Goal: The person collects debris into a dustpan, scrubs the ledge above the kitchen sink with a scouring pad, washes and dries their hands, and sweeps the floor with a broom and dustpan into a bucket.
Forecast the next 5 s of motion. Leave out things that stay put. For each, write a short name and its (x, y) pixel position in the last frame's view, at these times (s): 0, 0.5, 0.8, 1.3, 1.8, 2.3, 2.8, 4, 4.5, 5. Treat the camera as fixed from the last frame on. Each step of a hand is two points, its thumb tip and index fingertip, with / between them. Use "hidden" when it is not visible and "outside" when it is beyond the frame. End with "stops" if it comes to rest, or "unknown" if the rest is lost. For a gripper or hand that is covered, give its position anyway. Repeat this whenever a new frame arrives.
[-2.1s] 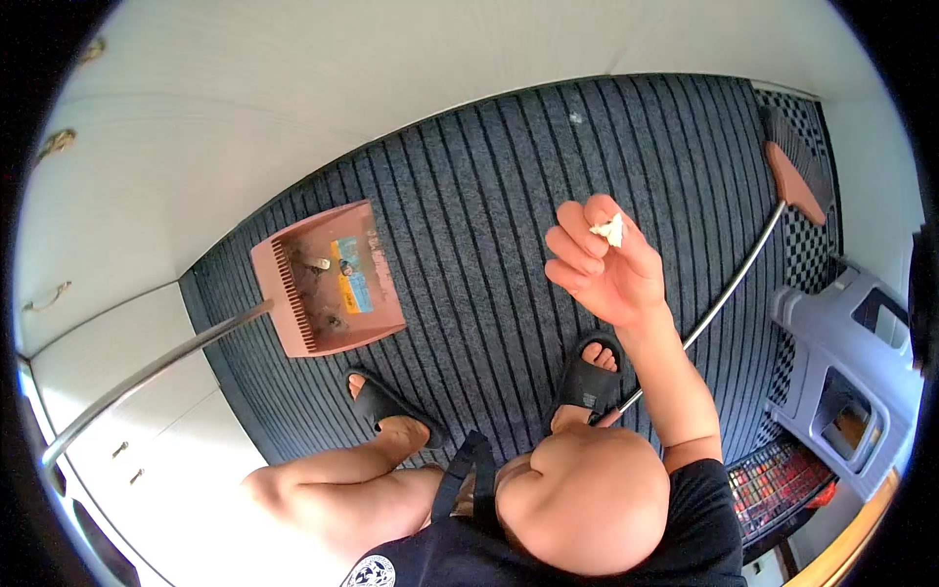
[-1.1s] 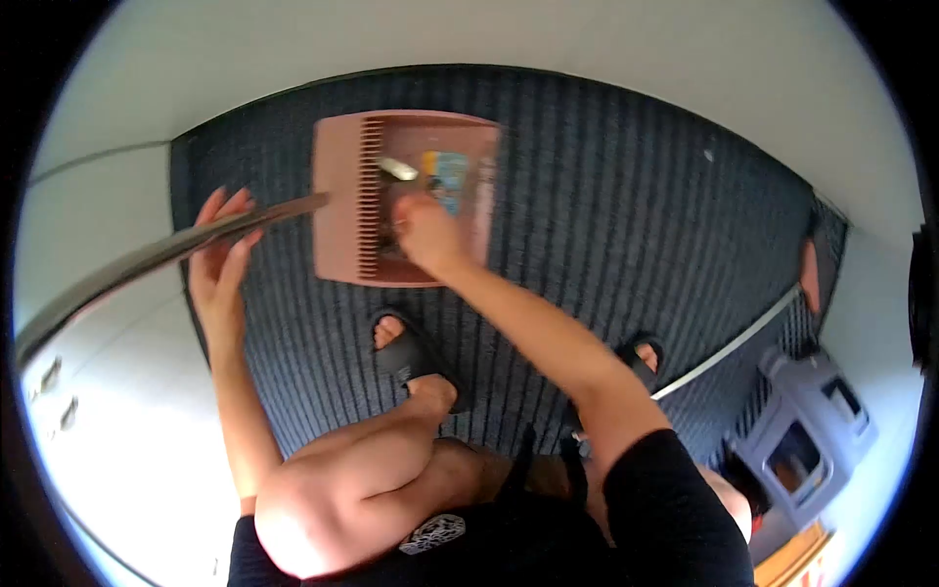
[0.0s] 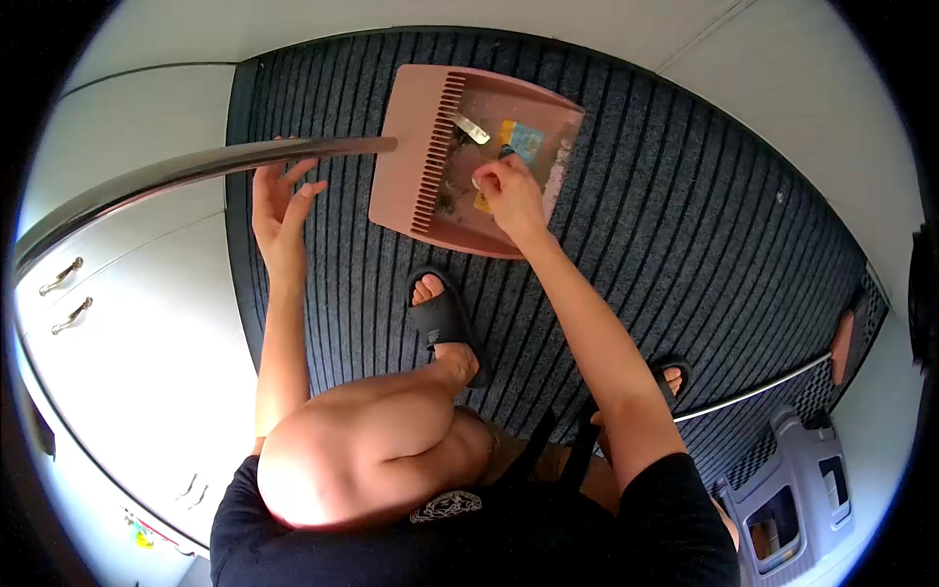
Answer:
small white scrap of debris: (477, 182) (468, 187) (470, 191) (480, 176) (470, 175) (481, 180) (493, 186) (492, 177) (490, 185) (499, 183)
left hand: (311, 174)/(303, 134) (396, 232)/(398, 207) (447, 201)/(448, 178) (456, 185)/(457, 172) (458, 183)/(462, 172) (471, 191)/(470, 190) (476, 192)/(490, 181) (482, 183)/(493, 168) (475, 188)/(483, 176) (487, 189)/(493, 176)
right hand: (484, 179)/(485, 175) (477, 177)/(482, 180) (472, 184)/(472, 181) (488, 173)/(484, 172) (487, 174)/(477, 167) (513, 175)/(508, 165) (784, 213)/(788, 209) (784, 201)/(786, 203) stops

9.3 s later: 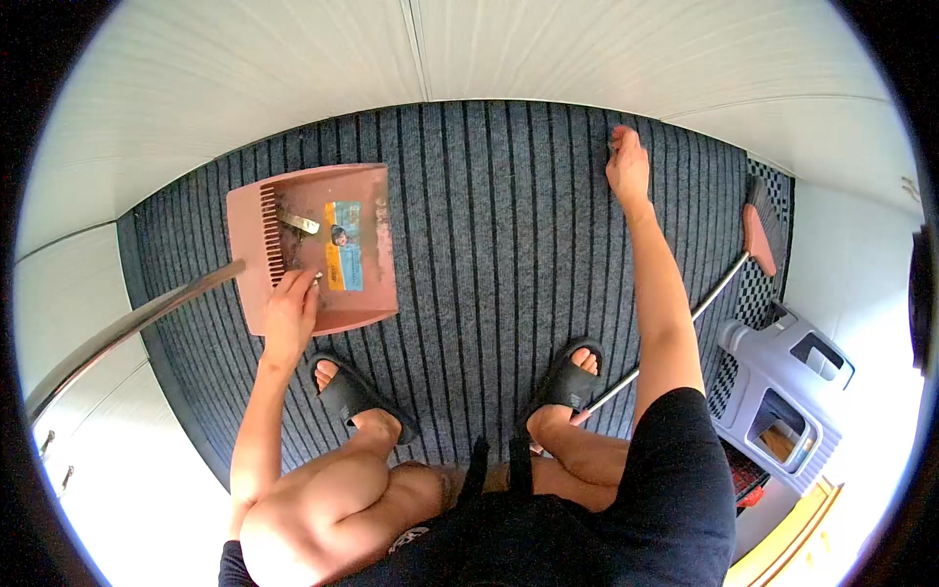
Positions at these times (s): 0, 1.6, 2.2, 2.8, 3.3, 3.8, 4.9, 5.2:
right hand: (619, 152)/(615, 133) (512, 176)/(513, 169) (334, 265)/(341, 258) (324, 266)/(331, 266) (331, 270)/(340, 268) (306, 274)/(312, 274) (325, 450)/(330, 403) unknown

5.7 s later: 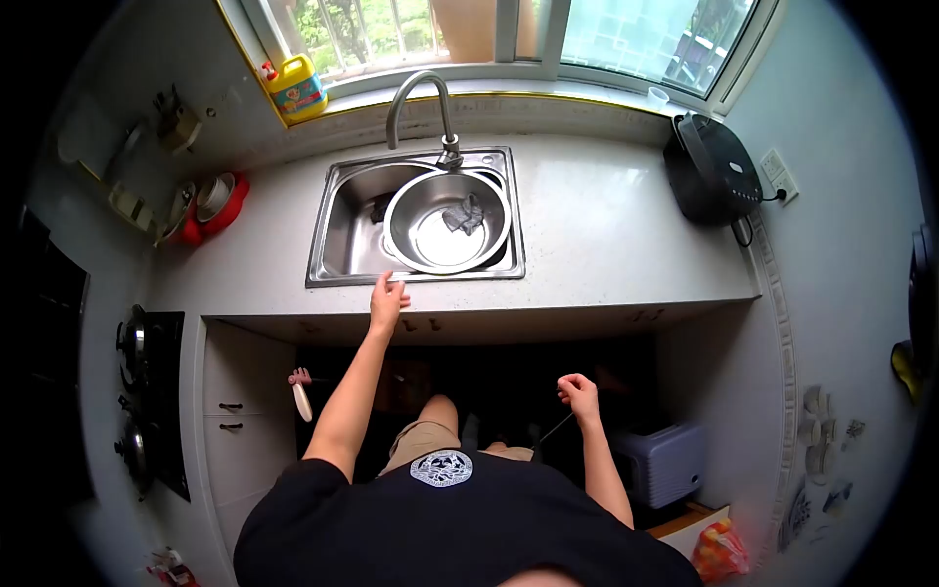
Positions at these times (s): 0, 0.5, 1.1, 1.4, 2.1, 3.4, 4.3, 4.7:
round stainless steel basin: (448, 222) (449, 224) (480, 222) (544, 196) (540, 180) stops
gray scouring cloth: (464, 216) (464, 216) (502, 219) (558, 193) stops
left hand: (401, 283)/(394, 272) (404, 235)/(392, 237) (424, 233)/(427, 235) (505, 211)/(494, 208) (411, 202)/(408, 203) (391, 194)/(405, 194) (415, 210)/(420, 212) (407, 216)/(416, 222)
right hand: (561, 380)/(560, 381) (515, 284)/(515, 286) (544, 220)/(543, 220) (520, 177)/(518, 178) (428, 174)/(433, 172) (403, 206)/(407, 204) (411, 221)/(412, 220) (413, 231)/(417, 234)

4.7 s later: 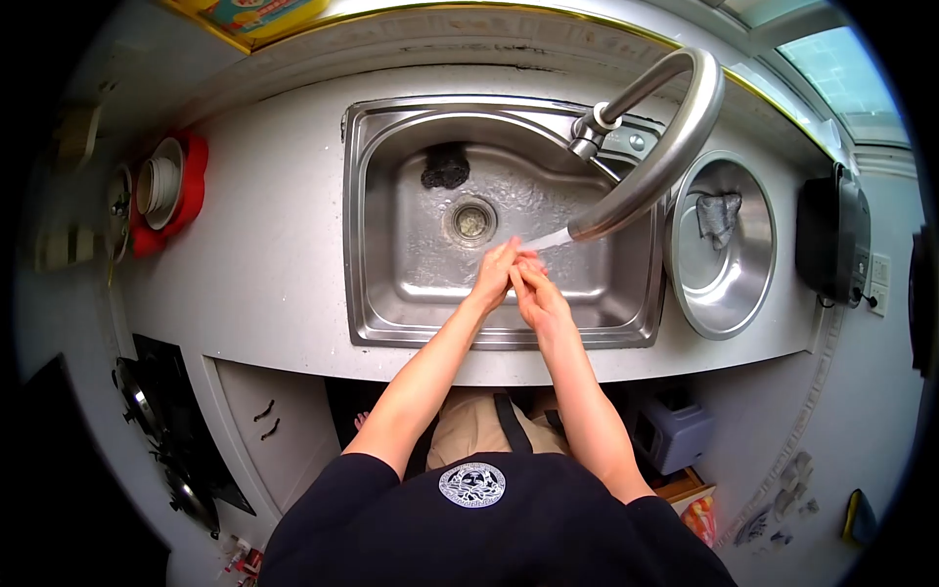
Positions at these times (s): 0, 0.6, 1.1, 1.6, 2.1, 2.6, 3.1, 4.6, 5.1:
gray scouring cloth: (717, 217) (717, 217) (717, 217) (717, 217) (717, 217) (719, 221) (470, 236) (536, 39) (455, 16)
left hand: (516, 242)/(530, 252) (519, 240)/(527, 240) (511, 237)/(517, 231) (491, 254)/(483, 234) (466, 244)/(464, 221) (352, 243)/(362, 227) (459, 222)/(458, 214) (538, 42)/(533, 37) (448, 19)/(443, 13)
right hand: (523, 265)/(521, 256) (517, 245)/(516, 243) (586, 174)/(587, 177) (532, 264)/(540, 266) (727, 212)/(732, 205) (726, 225)/(726, 214) (495, 250)/(504, 215) (639, 244)/(651, 217) (635, 242)/(650, 213)

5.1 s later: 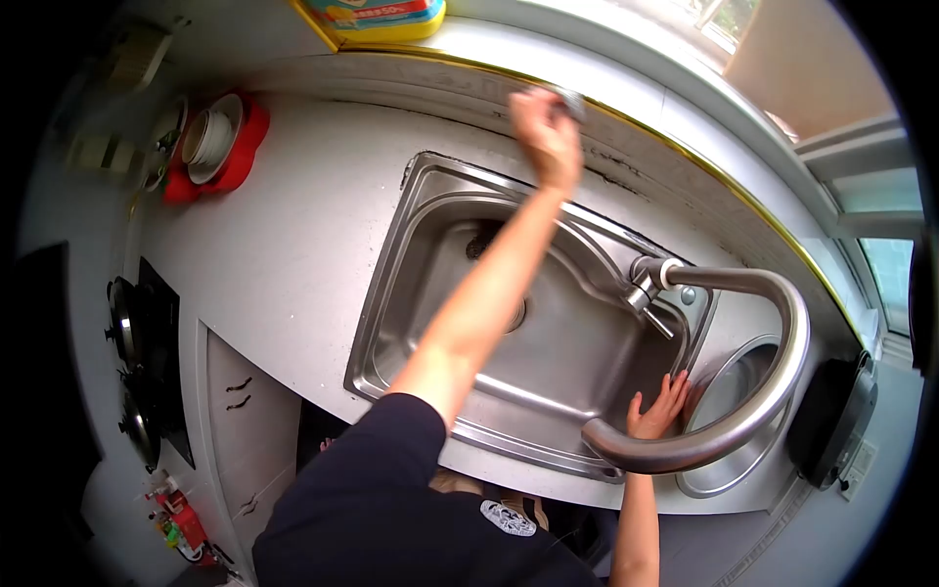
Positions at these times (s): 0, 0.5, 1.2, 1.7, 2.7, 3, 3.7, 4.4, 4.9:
gray scouring cloth: (566, 106) (381, 70) (616, 136) (634, 155) (642, 182) (649, 217) (511, 283) (538, 371) hidden
left hand: (558, 108)/(556, 101) (380, 75)/(373, 70) (610, 136)/(617, 128) (623, 148)/(628, 143) (642, 195)/(648, 198) (632, 230)/(654, 234) (492, 281)/(506, 266) (532, 355)/(534, 352) (527, 345)/(540, 340)
right hand: (646, 395)/(671, 374) (644, 400)/(672, 376) (643, 400)/(666, 381) (640, 403)/(660, 383) (640, 399)/(667, 378) (645, 404)/(667, 380) (660, 357)/(682, 337) (645, 357)/(664, 343) (531, 317)/(523, 319)

